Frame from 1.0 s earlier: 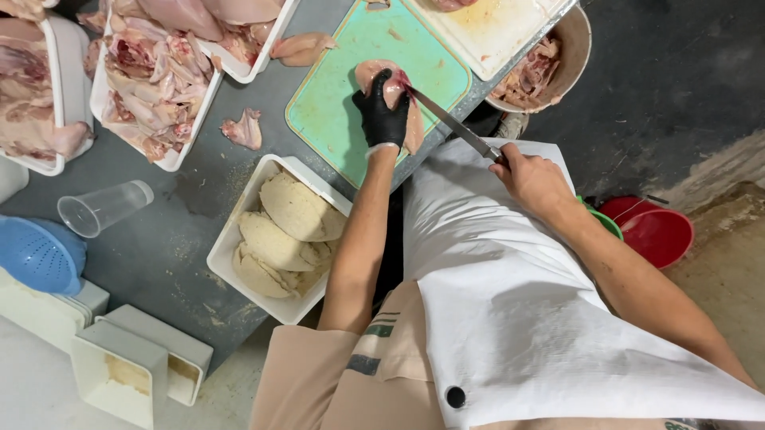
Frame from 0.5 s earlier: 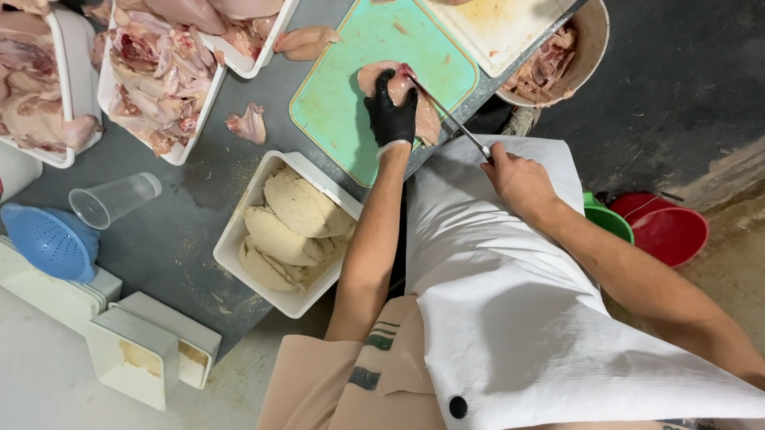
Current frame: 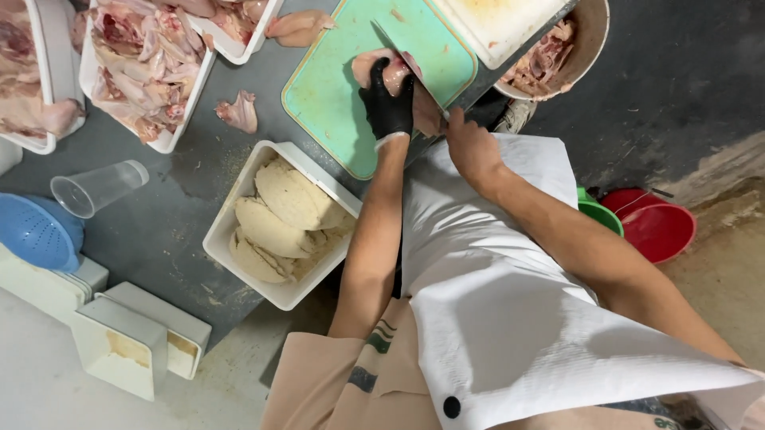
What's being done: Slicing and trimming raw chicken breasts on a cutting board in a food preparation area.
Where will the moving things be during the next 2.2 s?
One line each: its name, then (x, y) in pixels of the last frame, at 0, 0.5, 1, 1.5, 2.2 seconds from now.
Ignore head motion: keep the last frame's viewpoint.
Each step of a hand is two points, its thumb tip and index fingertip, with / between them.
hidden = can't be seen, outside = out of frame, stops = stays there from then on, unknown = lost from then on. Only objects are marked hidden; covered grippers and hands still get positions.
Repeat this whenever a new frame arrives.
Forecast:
large kitchen knife: (417, 78) (487, 112) (583, 145) (506, 133) (506, 79)
raw chicken breast: (397, 86) (347, 76) (347, 76) (371, 48) (447, 73)
small chicken trimming: (411, 63) (409, 55) (544, 46) hidden hidden
left hand: (408, 72)/(382, 57) (410, 59)/(394, 35) (537, 81)/(550, 65) (384, 54)/(353, 32) (451, 82)/(445, 51)
right hand: (453, 130)/(460, 122) (513, 166)/(533, 170) (584, 200)/(597, 213) (540, 174)/(554, 184) (523, 102)/(540, 118)

